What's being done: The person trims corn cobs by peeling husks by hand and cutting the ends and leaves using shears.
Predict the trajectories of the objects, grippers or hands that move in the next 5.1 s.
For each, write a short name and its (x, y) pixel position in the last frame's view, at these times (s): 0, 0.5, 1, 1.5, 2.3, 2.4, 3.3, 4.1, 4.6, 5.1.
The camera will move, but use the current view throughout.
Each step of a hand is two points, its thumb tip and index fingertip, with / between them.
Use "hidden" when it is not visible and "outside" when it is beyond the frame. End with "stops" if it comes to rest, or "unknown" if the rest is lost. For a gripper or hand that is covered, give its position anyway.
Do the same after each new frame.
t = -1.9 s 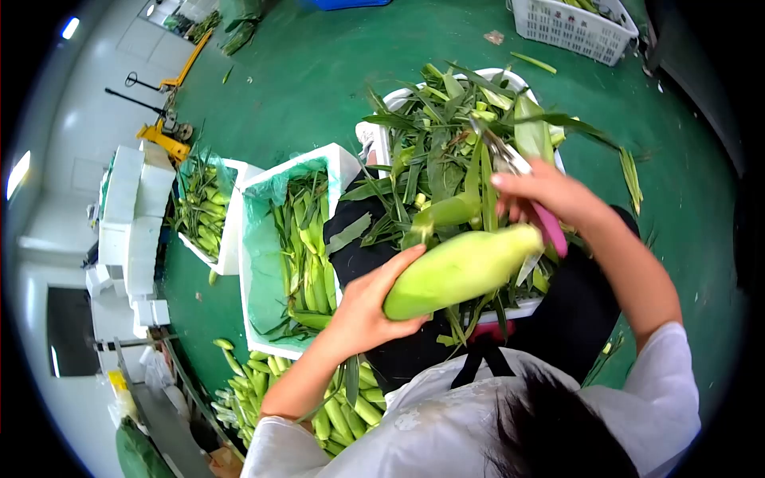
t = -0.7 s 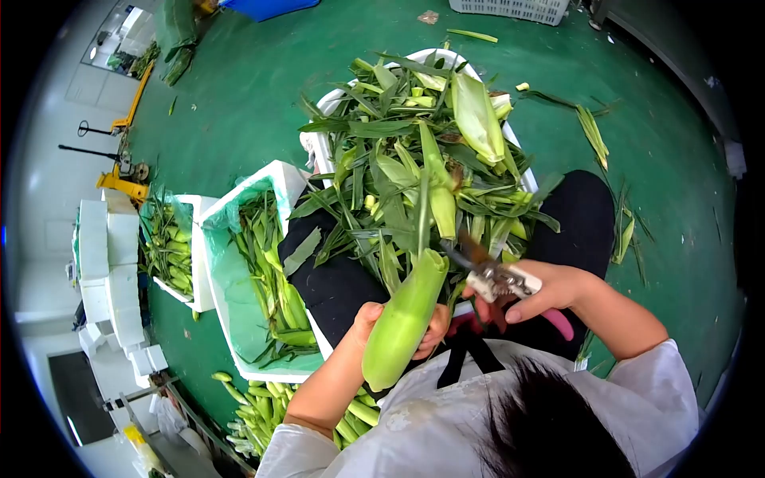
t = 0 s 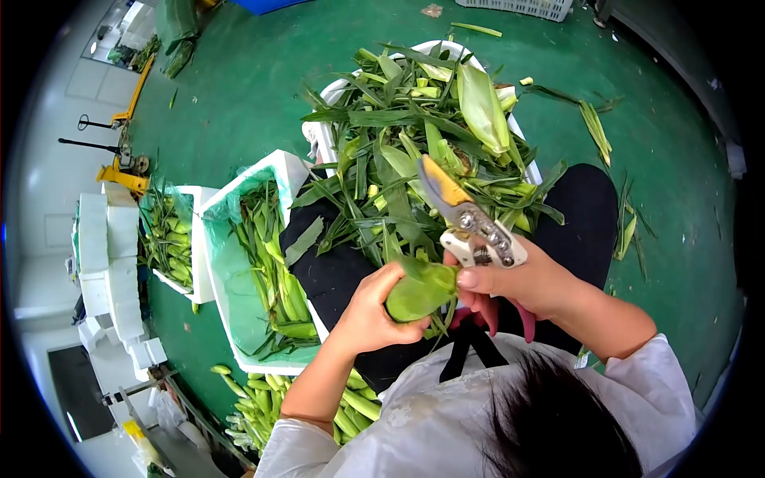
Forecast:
pruning shears with pink handles: (476, 233) (462, 226) (408, 270) (318, 424) (467, 300) (481, 300) (435, 268) (468, 115) (441, 259) (448, 279)
green corn cob: (421, 292) (420, 285) (372, 297) (299, 359) hidden hidden hidden hidden hidden hidden
green corn cob: (295, 330) (295, 330) (295, 330) (295, 330) (295, 330) (291, 329) (366, 276) (372, 254) (317, 259) (357, 239)
left hand: (424, 320)/(422, 275) (438, 309)/(419, 254) (370, 324)/(367, 323) (287, 380)/(323, 354) (308, 318)/(310, 317) (311, 324)/(314, 321) (382, 314)/(355, 265) (349, 253)/(401, 245) (348, 259)/(311, 226) (325, 245)/(354, 219)
right hand: (463, 274)/(451, 266) (454, 273)/(435, 256) (394, 311)/(384, 284) (326, 427)/(295, 411) (447, 324)/(446, 311) (460, 321)/(457, 309) (433, 295)/(426, 257) (466, 128)/(478, 108) (422, 285)/(407, 257) (431, 322)/(424, 296)

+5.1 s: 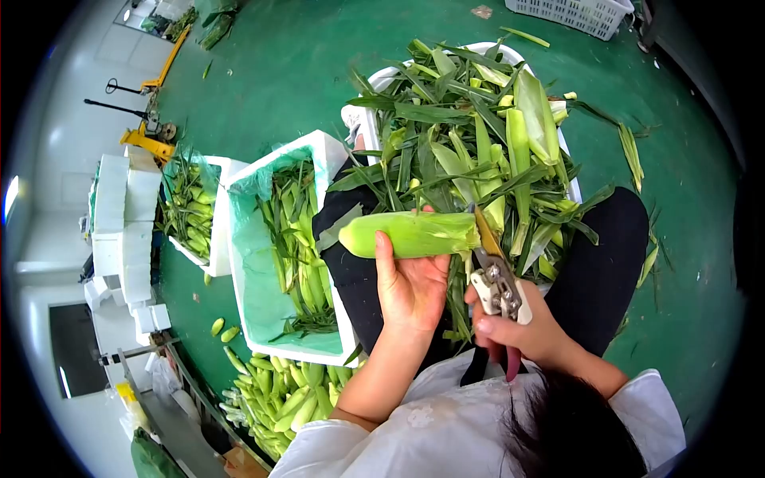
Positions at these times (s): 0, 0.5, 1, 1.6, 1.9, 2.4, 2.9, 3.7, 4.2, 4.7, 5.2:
pruning shears with pink handles: (498, 287) (478, 275) (496, 268) (491, 249) (368, 361) (445, 323) (483, 295) (500, 258) (504, 265) (544, 228) (503, 247)
green corn cob: (409, 234) (377, 252) (419, 252) (432, 283) (328, 290) hidden hidden hidden hidden hidden hidden
green corn cob: hidden hidden hidden hidden hidden (315, 311) (337, 284) (437, 289) (477, 289) (348, 277) (423, 277)
left hand: (374, 237)/(404, 213) (357, 258)/(374, 230) (392, 238)/(430, 231) (408, 255)/(475, 255) (307, 306)/(348, 285) (246, 404)/(251, 396) (360, 295)/(356, 295) (425, 335)/(407, 279) (413, 297)/(447, 241) (337, 235)/(384, 195) (433, 296)/(408, 245)
right hand: (477, 329)/(470, 301) (455, 306)/(460, 277) (474, 303)/(478, 255) (478, 283)/(462, 268) (369, 379)/(353, 354) (444, 361)/(443, 322) (483, 317)/(469, 301) (507, 290)/(495, 247) (501, 308)/(494, 251) (522, 259)/(528, 216) (498, 287)/(491, 208)

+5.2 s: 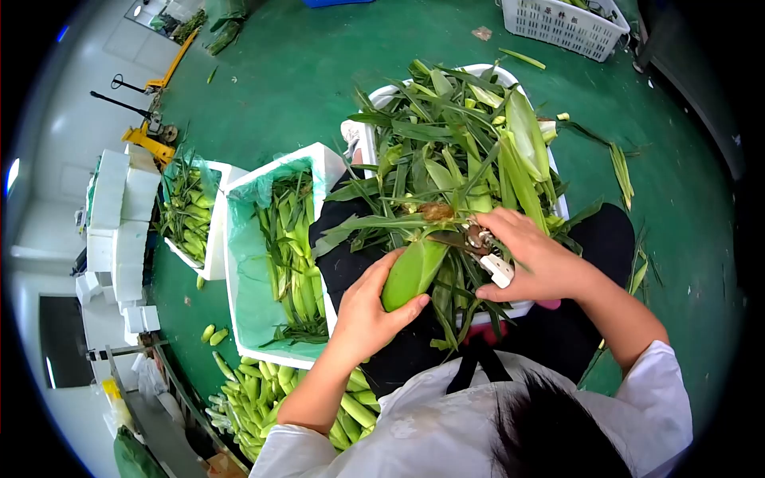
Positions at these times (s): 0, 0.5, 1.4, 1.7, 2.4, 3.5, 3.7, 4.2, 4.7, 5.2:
pruning shears with pink handles: (488, 255) (518, 278) (445, 333) (467, 315) (462, 309) (553, 246) (505, 298) (477, 287) (501, 275) (519, 287)
green corn cob: (412, 272) (428, 260) (232, 411) hidden hidden hidden hidden hidden hidden hidden
green corn cob: hidden hidden hidden (310, 313) (323, 298) (421, 303) (432, 306) (396, 271) (395, 289) (415, 316)
left hand: (421, 299)/(399, 252) (422, 299)/(399, 249) (252, 409)/(264, 387) (248, 459)/(245, 443) (347, 308)/(326, 307) (369, 332)/(377, 289) (365, 295)/(409, 251) (384, 273)/(391, 249) (402, 308)/(410, 270) (379, 323)/(439, 334)
right hand: (483, 292)/(477, 219) (509, 316)/(493, 283) (453, 349)/(436, 330) (458, 335)/(459, 314) (465, 326)/(448, 311) (532, 280)/(532, 256) (503, 342)/(473, 282) (472, 325)/(458, 275) (493, 319)/(478, 251) (514, 332)/(486, 299)

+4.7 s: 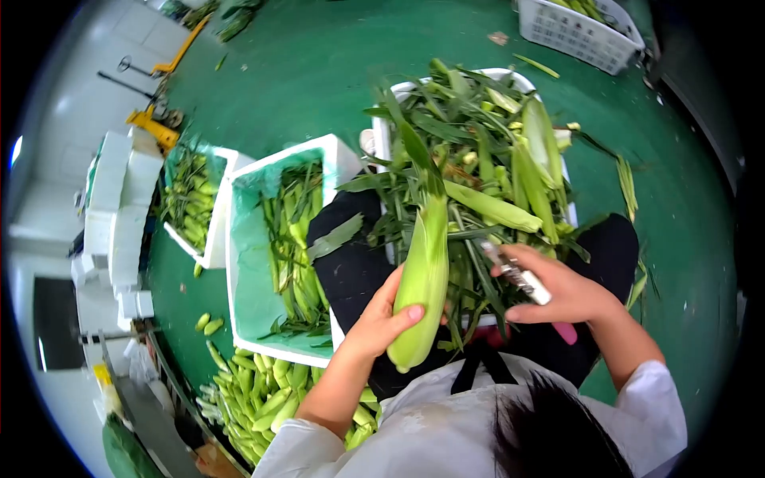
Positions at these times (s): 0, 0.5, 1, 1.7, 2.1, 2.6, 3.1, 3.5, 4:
pruning shears with pink handles: (519, 277) (536, 290) (464, 335) (480, 323) (451, 307) (482, 261) (507, 271) (557, 242) (533, 222)
green corn cob: (421, 287) (446, 315) (246, 393) hidden hidden hidden hidden hidden hidden
green corn cob: hidden hidden hidden (356, 272) (300, 309) (408, 260) (443, 277) (441, 281) (469, 275)
left hand: (422, 306)/(428, 268) (399, 321)/(455, 334) (246, 391)/(254, 368) (364, 289)/(347, 279) (300, 322)/(304, 307) (412, 319)/(376, 268) (437, 337)/(429, 277) (437, 338)/(431, 292) (452, 338)/(443, 274)
right hand: (509, 320)/(497, 252) (532, 334)/(503, 300) (459, 362)/(445, 327) (474, 352)/(472, 314) (442, 346)/(435, 297) (475, 293)/(470, 229) (505, 300)/(502, 260) (539, 264)/(534, 254) (520, 246)/(517, 219)

